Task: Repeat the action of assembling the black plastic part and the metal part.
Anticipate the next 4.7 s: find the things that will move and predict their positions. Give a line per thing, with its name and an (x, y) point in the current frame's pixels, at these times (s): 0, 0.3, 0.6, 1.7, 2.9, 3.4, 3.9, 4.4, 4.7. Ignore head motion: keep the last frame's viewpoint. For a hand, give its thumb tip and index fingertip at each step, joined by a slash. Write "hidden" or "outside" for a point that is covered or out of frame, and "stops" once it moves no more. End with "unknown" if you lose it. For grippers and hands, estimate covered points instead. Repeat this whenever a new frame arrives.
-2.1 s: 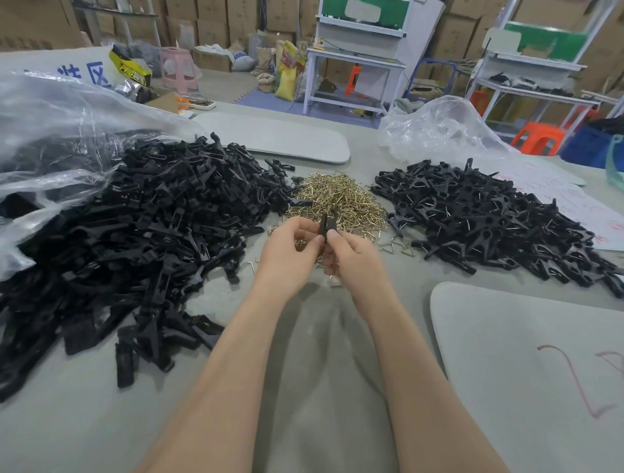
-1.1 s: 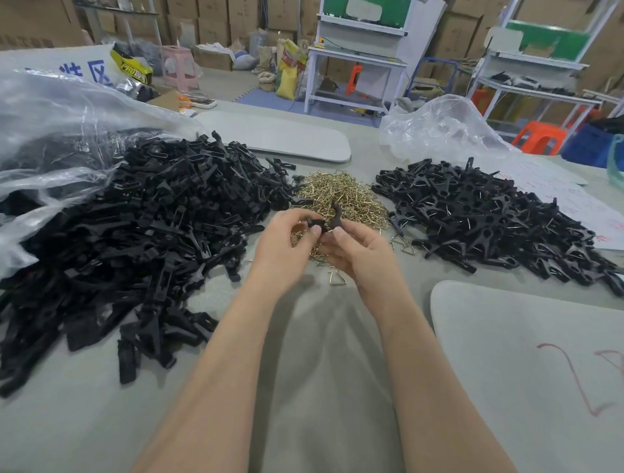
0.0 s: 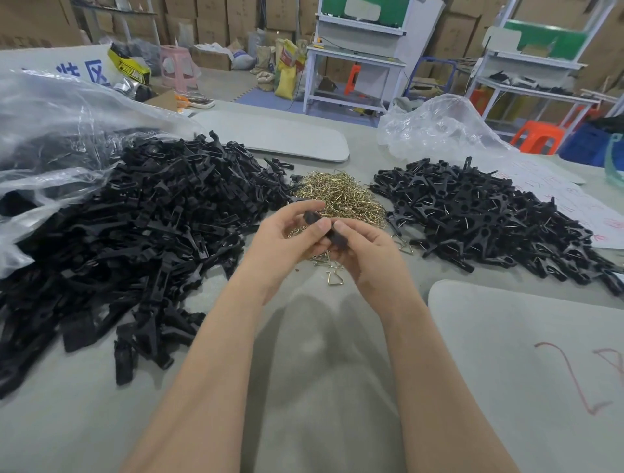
black plastic clip half: (320, 225) (300, 203) (268, 215) (334, 240) (357, 244) (358, 249) (352, 240) (436, 162) hidden
black plastic clip half: (331, 233) (304, 200) (271, 211) (333, 229) (356, 233) (357, 236) (349, 230) (437, 158) hidden
brass wire spring: (334, 278) (334, 278) (329, 275) (357, 229) (362, 234) (363, 238) (360, 230) hidden hidden
left hand: (326, 226)/(328, 209) (290, 207)/(293, 209) (265, 205)/(278, 213) (332, 246)/(329, 233) (358, 253)/(351, 238) (365, 255)/(368, 232) (360, 245)/(358, 227) (237, 189)/(233, 179) (164, 201)/(169, 187)
right hand: (333, 226)/(320, 222) (339, 230)/(348, 235) (328, 275)/(334, 270) (364, 224)/(363, 224) (369, 221)/(316, 247) (373, 227)/(328, 242) (365, 214)/(318, 239) (401, 159)/(439, 165) (230, 260)/(219, 230)

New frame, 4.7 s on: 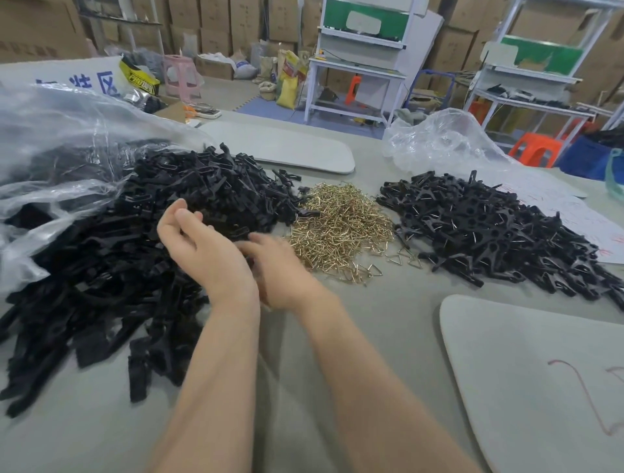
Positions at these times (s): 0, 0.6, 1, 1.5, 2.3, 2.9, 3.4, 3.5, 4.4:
black plastic clip half: hidden (311, 242) (303, 241) (323, 251) (325, 238) (324, 240) (252, 220) (269, 245) (330, 234)
black plastic clip half: hidden (331, 239) (346, 239) (344, 242) (335, 236) (333, 239) (319, 260) (324, 258) (344, 230)
left hand: (180, 214)/(184, 201) (303, 228)/(309, 227) (304, 227)/(312, 239) (320, 246)/(328, 238) (324, 241)/(336, 232) (323, 244)/(340, 235) (256, 225)/(257, 202) (262, 242)/(268, 223) (322, 237)/(326, 236)
right hand: (241, 272)/(230, 242) (314, 244)/(312, 245) (342, 232)/(329, 247) (344, 240)/(341, 220) (341, 244)/(336, 230) (337, 243)/(334, 234) (319, 264)/(313, 259) (325, 261)/(316, 258) (340, 239)/(346, 224)

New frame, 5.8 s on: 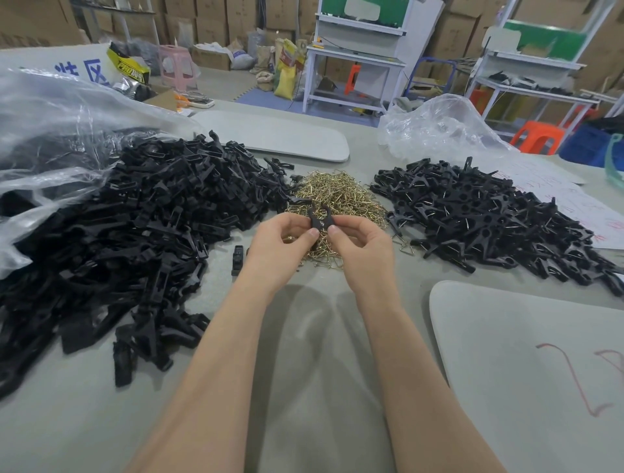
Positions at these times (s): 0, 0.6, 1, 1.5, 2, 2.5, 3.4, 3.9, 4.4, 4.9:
black plastic clip half: (328, 219) (321, 224) (258, 233) hidden hidden hidden hidden hidden hidden hidden
black plastic clip half: (288, 281) (288, 281) (288, 281) hidden hidden hidden (316, 225) (331, 219) (321, 228) (320, 225)
left hand: (318, 230)/(319, 224) (307, 217)/(306, 213) (191, 180)/(190, 177) (197, 183)/(195, 179) (209, 185)/(208, 181) (186, 181)/(184, 175) (308, 227)/(307, 226) (310, 227)/(308, 222) (312, 229)/(311, 223) (314, 230)/(314, 225)
right hand: (330, 228)/(329, 218) (323, 231)/(327, 220) (253, 235)/(250, 228) (244, 259)/(236, 249) (241, 281)/(228, 264) (219, 272)/(216, 259) (324, 234)/(320, 209) (327, 227)/(329, 215) (325, 233)/(323, 222) (325, 231)/(320, 216)

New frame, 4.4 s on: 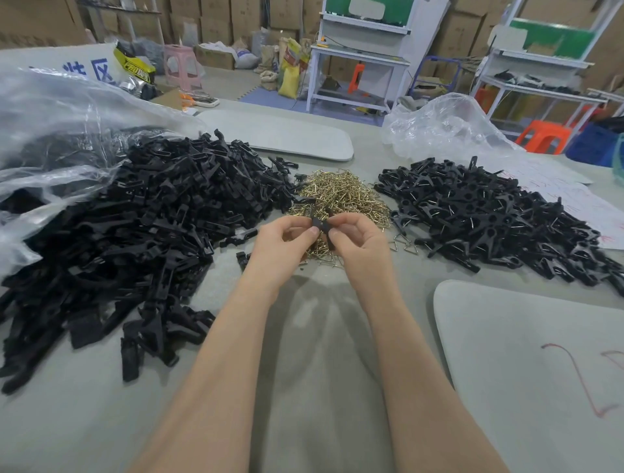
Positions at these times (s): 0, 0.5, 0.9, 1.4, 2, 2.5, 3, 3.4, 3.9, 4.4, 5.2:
black plastic clip half: (316, 222) (317, 223) (321, 227) (283, 193) (285, 210) (327, 217) (335, 238) (339, 243) (352, 250) (347, 247) hidden
black plastic clip half: (326, 226) (326, 223) (330, 226) (288, 189) (289, 205) (332, 210) (336, 226) (338, 232) (348, 240) (343, 238) hidden
brass wire spring: hidden hidden hidden hidden (334, 240) (365, 215) (351, 224) (346, 235) (355, 242) (354, 237) hidden
left hand: (316, 228)/(316, 221) (318, 229)/(319, 223) (317, 222)/(321, 209) (279, 205)/(278, 201) (287, 207)/(287, 207) (326, 228)/(323, 214) (328, 239)/(331, 224) (333, 248)/(332, 235) (350, 257)/(347, 243) (352, 254)/(348, 240) (214, 202)/(220, 193)
right hand: (330, 232)/(327, 221) (329, 230)/(325, 214) (333, 227)/(326, 218) (335, 241)/(346, 230) (334, 234)/(329, 231) (366, 210)/(366, 209) (351, 218)/(352, 226) (347, 226)/(351, 236) (351, 228)/(312, 253) (349, 220)/(318, 247) (276, 252)/(260, 235)

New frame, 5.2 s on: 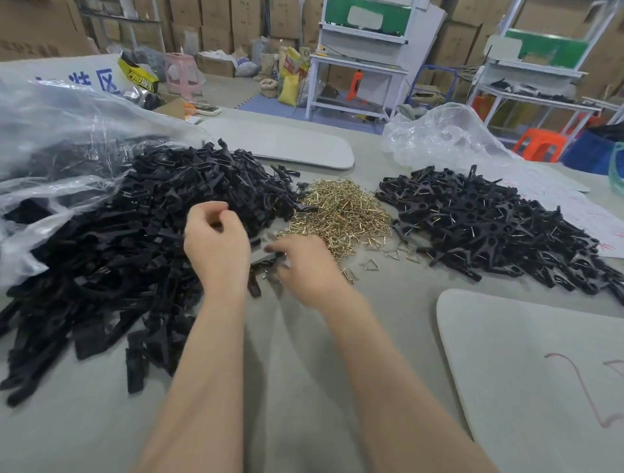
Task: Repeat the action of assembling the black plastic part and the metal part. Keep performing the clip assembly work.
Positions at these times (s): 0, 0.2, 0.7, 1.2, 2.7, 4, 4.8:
black plastic clip half: (253, 286) (254, 287) (284, 250) (319, 234) (328, 233) (295, 224) (322, 227)
black plastic clip half: (265, 260) (268, 261) (328, 230) (330, 236) (336, 231) (299, 220) (328, 221)
left hand: (219, 211)/(225, 203) (258, 248)/(243, 256) (282, 252)/(277, 243) (322, 243)/(312, 237) (319, 226)/(317, 217) (295, 222)/(297, 216) (318, 237)/(315, 233)
right hand: (280, 261)/(263, 244) (275, 258)/(266, 249) (323, 239)/(325, 239) (330, 236)/(323, 229) (335, 235)/(329, 226) (332, 243)/(326, 249) (326, 243)/(322, 228)

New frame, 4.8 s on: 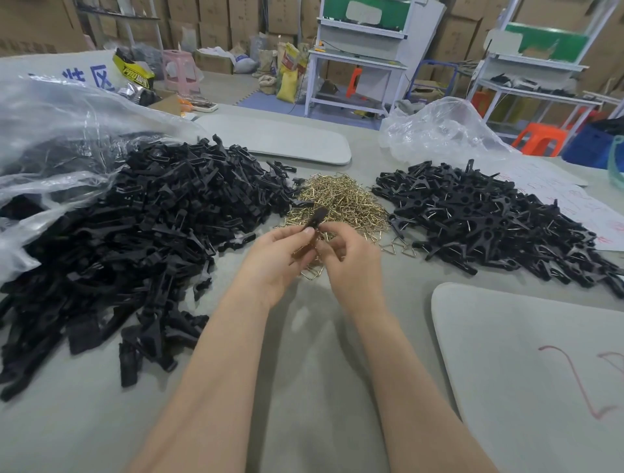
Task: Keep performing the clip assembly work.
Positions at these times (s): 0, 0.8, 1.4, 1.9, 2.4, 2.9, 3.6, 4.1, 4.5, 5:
black plastic clip half: (314, 220) (326, 241) (334, 243) (350, 248) (352, 254) (352, 256) hidden hidden hidden hidden
black plastic clip half: (319, 215) (325, 230) (334, 232) (347, 236) (352, 241) (356, 244) hidden hidden hidden hidden
brass wire spring: (318, 240) (349, 235) (354, 236) (355, 238) (356, 245) (355, 249) hidden hidden hidden hidden
left hand: (312, 232)/(310, 228) (322, 248)/(319, 233) (330, 250)/(330, 233) (344, 254)/(340, 238) (348, 261)/(352, 240) (353, 263)/(361, 237) (261, 199)/(254, 186) (188, 209)/(185, 199) (217, 200)/(215, 186) (289, 250)/(280, 235)
right hand: (320, 238)/(317, 223) (348, 230)/(349, 237) (350, 233)/(354, 247) (351, 231)/(339, 241) (370, 237)/(322, 244) (360, 242)/(327, 247) (408, 158)/(439, 183) (204, 197)/(222, 171) (253, 242)/(251, 237) (336, 226)/(333, 227)

